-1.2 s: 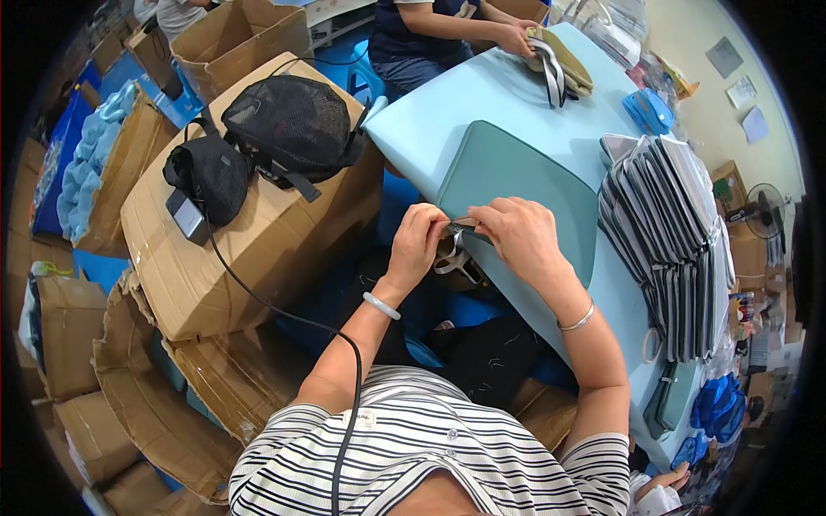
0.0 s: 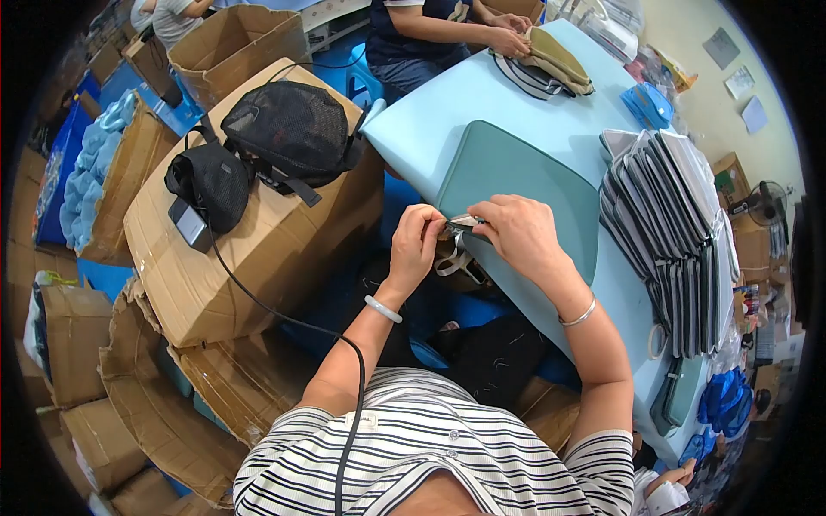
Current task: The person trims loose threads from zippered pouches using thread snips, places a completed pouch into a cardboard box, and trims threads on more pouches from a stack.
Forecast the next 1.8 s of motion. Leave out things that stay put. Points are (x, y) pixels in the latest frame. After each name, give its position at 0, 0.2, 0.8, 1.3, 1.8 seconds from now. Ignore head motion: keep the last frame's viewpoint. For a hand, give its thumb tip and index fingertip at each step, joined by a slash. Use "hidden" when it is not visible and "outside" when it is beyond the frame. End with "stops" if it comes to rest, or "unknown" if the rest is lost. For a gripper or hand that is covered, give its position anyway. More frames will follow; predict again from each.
green zippered pouch: (523, 193) (523, 193) (522, 194) (531, 203) (538, 211)
metal thread snips: (469, 222) (469, 223) (474, 220) (608, 270) (608, 294)
left hand: (439, 219)/(436, 219) (439, 218)/(436, 218) (433, 219)/(433, 221) (456, 226)/(449, 196) (441, 215)/(453, 210)
right hand: (480, 228)/(478, 214) (478, 228)/(477, 214) (483, 227)/(483, 213) (597, 264)/(603, 262) (603, 280)/(606, 276)

